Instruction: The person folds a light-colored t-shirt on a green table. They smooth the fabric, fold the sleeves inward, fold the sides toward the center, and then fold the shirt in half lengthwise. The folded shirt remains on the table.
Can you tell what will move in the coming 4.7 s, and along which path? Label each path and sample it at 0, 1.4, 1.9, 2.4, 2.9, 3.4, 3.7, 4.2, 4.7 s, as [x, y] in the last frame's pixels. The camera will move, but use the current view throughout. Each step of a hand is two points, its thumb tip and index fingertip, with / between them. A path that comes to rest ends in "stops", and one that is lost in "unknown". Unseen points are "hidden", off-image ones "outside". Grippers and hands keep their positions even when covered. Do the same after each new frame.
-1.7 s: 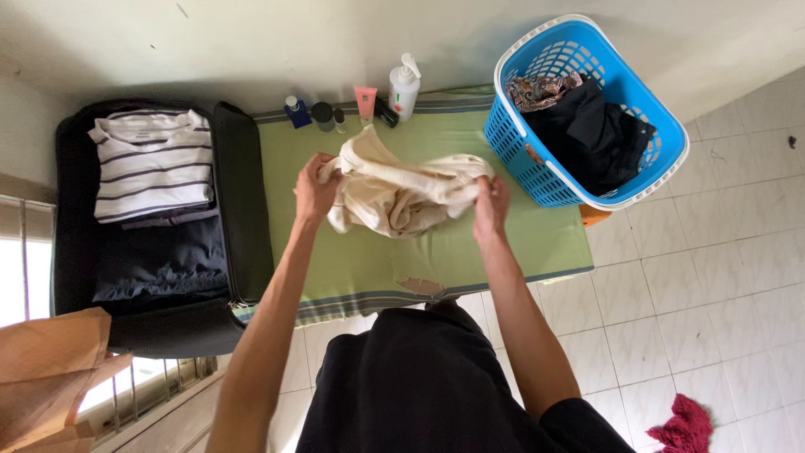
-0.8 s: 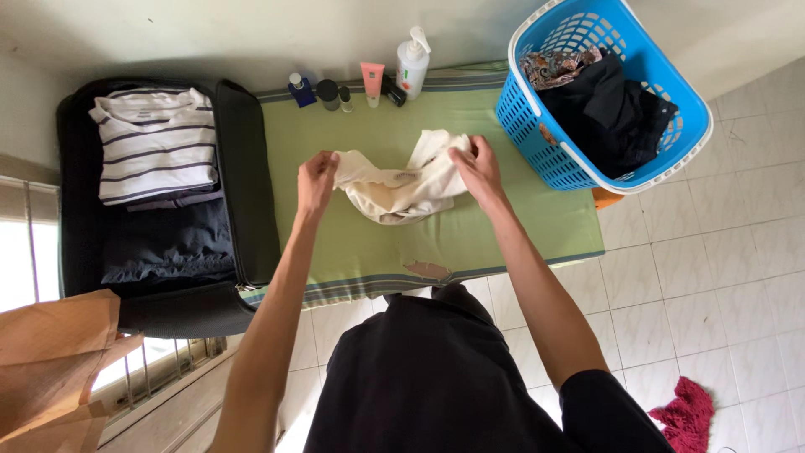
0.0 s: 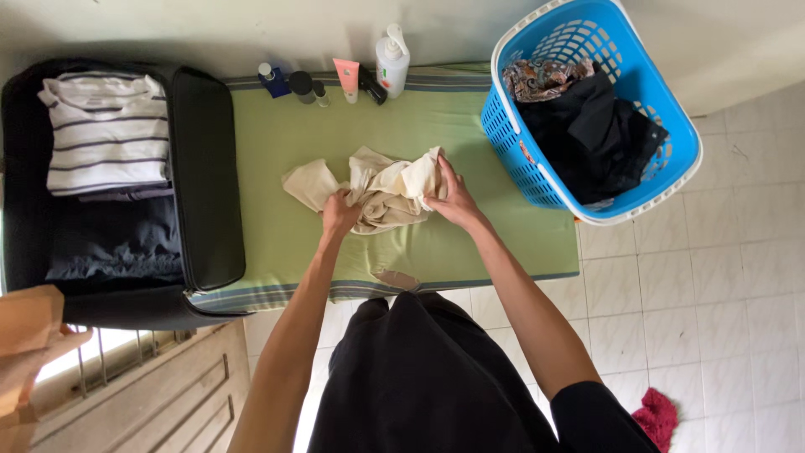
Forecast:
cream t-shirt: [384, 189] [347, 257] [328, 256] [358, 227] [363, 177] [362, 172] [363, 178] [359, 182] [343, 209]
left hand: [361, 204]/[350, 190] [294, 261]/[292, 245] [268, 258]/[267, 243] [288, 213]/[290, 194] [287, 154]/[286, 133] [331, 204]/[321, 184] [348, 237]/[325, 224] [324, 247]/[322, 245] [257, 226]/[254, 220]
right hand: [423, 201]/[441, 152] [377, 274]/[382, 252] [391, 249]/[395, 224] [448, 203]/[451, 181] [462, 144]/[467, 117] [414, 175]/[409, 148] [387, 224]/[388, 197] [378, 261]/[377, 249] [428, 247]/[426, 237]

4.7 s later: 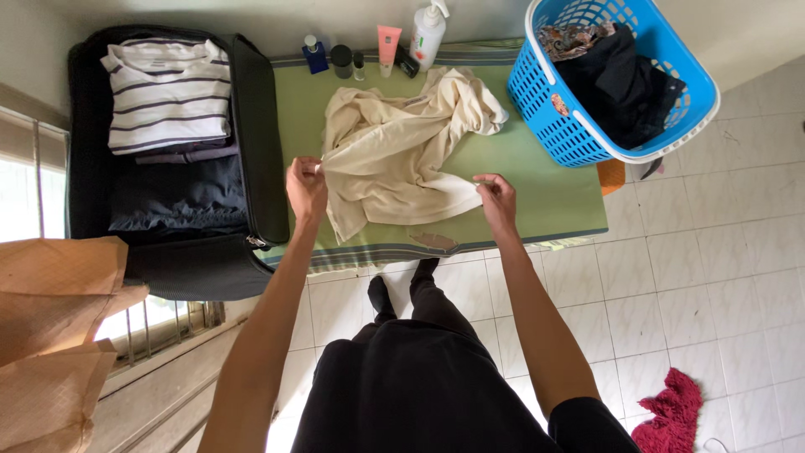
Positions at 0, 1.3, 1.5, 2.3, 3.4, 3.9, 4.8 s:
cream t-shirt: [400, 151] [407, 145] [410, 150] [419, 148] [462, 138] [455, 145] [431, 155]
left hand: [320, 169]/[318, 163] [399, 199]/[393, 197] [398, 193]/[396, 194] [402, 170]/[398, 160] [497, 156]/[489, 158] [483, 176]/[472, 167] [439, 188]/[430, 182]
right hand: [478, 187]/[475, 178] [459, 191]/[456, 195] [462, 188]/[461, 195] [490, 181]/[487, 188] [530, 177]/[537, 159] [531, 157]/[528, 166] [508, 161]/[504, 168]

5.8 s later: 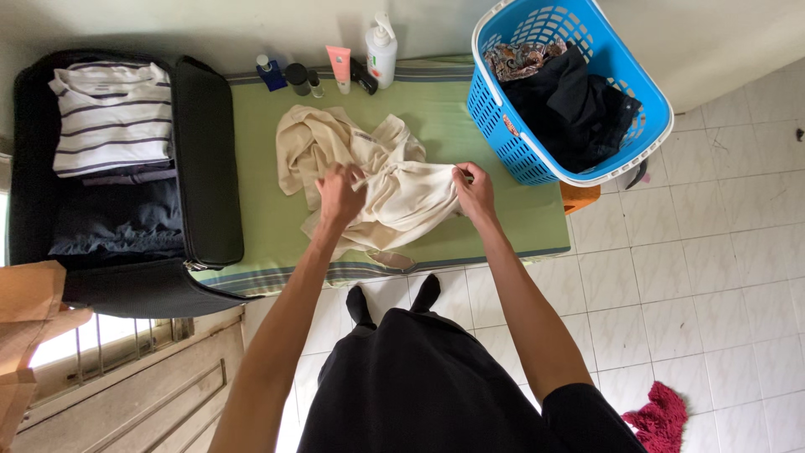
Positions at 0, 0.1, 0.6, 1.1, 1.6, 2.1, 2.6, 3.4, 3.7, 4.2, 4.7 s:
cream t-shirt: [371, 180] [371, 177] [372, 171] [369, 182] [343, 200] [356, 194] [374, 195] [359, 205] [346, 205] [337, 207] [354, 208]
left hand: [367, 188]/[362, 175] [378, 205]/[372, 192] [379, 207]/[378, 205] [369, 185]/[368, 184] [315, 173]/[314, 171] [362, 209]/[349, 197] [329, 158]/[324, 150] [336, 170]/[338, 170] [339, 174]/[340, 172] [301, 165]/[293, 159] [372, 209]/[361, 196]
right hand: [454, 169]/[454, 171] [456, 171]/[456, 170] [429, 211]/[431, 193] [394, 204]/[402, 188] [387, 181]/[391, 180] [395, 160]/[398, 164] [437, 153]/[440, 156] [426, 169]/[430, 158] [380, 211]/[393, 197] [381, 189]/[385, 201] [395, 177]/[391, 190]

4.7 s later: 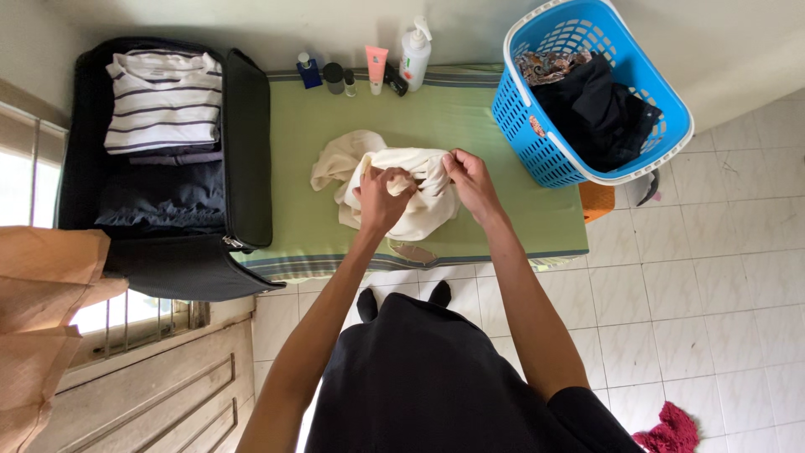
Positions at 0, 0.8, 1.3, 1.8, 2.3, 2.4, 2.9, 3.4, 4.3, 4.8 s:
cream t-shirt: [400, 186] [418, 187] [400, 188] [393, 185] [412, 190] [412, 189] [423, 190] [415, 199] [412, 208] [419, 204]
left hand: [415, 189]/[404, 177] [405, 149]/[401, 145] [398, 154]/[393, 156] [338, 146]/[334, 148] [421, 189]/[422, 170] [420, 184]/[420, 163] [414, 168]/[407, 163] [420, 171]/[412, 169] [410, 187]/[402, 177] [406, 167]/[405, 161]
right hand: [444, 156]/[438, 168] [483, 156]/[486, 164] [412, 183]/[429, 182] [453, 175]/[454, 178] [459, 167]/[454, 172] [457, 168]/[452, 173] [475, 163]/[471, 169] [428, 180]/[436, 175] [452, 182]/[453, 184] [467, 184]/[466, 188]

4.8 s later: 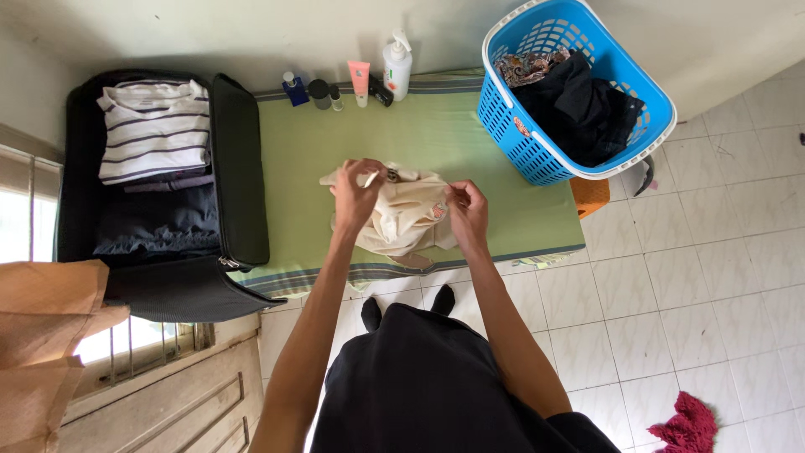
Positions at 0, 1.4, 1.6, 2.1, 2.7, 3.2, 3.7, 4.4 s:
cream t-shirt: [400, 210] [374, 201] [373, 205] [381, 199] [415, 181] [415, 178] [387, 174] [379, 171]
left hand: [384, 175]/[382, 169] [330, 162]/[331, 163] [335, 167]/[338, 167] [359, 169]/[355, 165] [406, 114]/[406, 112] [411, 115]/[410, 114] [360, 117]/[360, 117] [342, 105]/[344, 109]
right hand: [446, 188]/[446, 191] [414, 161]/[414, 161] [413, 160]/[412, 160] [425, 151]/[422, 154] [448, 154]/[449, 140] [433, 155]/[439, 124] [409, 123]/[412, 126] [407, 129]/[412, 128]

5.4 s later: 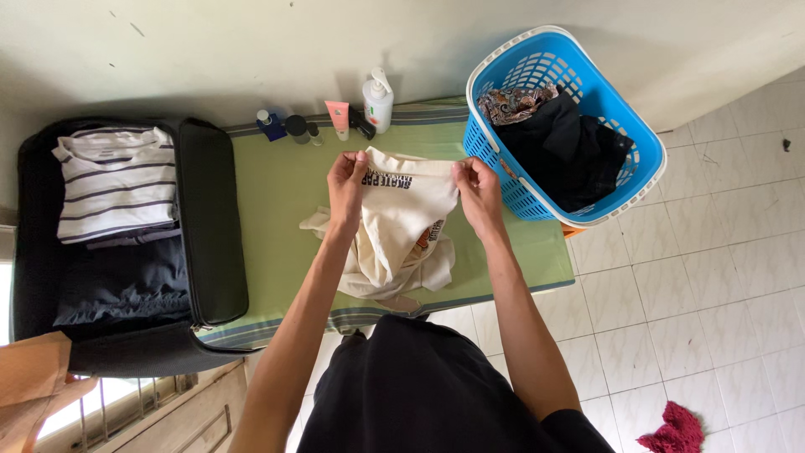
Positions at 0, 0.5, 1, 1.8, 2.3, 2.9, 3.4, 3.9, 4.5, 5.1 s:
cream t-shirt: [396, 223] [402, 220] [386, 233] [387, 236] [386, 228] [388, 227] [406, 226] [415, 228] [388, 224] [366, 231]
left hand: [363, 154]/[366, 163] [386, 177]/[376, 156] [371, 244]/[368, 227] [387, 240]/[378, 224] [386, 241]/[375, 226] [378, 238]/[375, 217] [409, 210]/[402, 200] [382, 190]/[378, 195] [337, 165]/[337, 174] [328, 201]/[314, 182]
right hand: [455, 164]/[455, 179] [462, 159]/[469, 147] [408, 232]/[386, 217] [435, 170]/[437, 168] [412, 233]/[397, 217] [400, 217]/[396, 209] [424, 176]/[418, 170] [432, 161]/[426, 154] [373, 229]/[380, 202] [354, 169]/[360, 172]

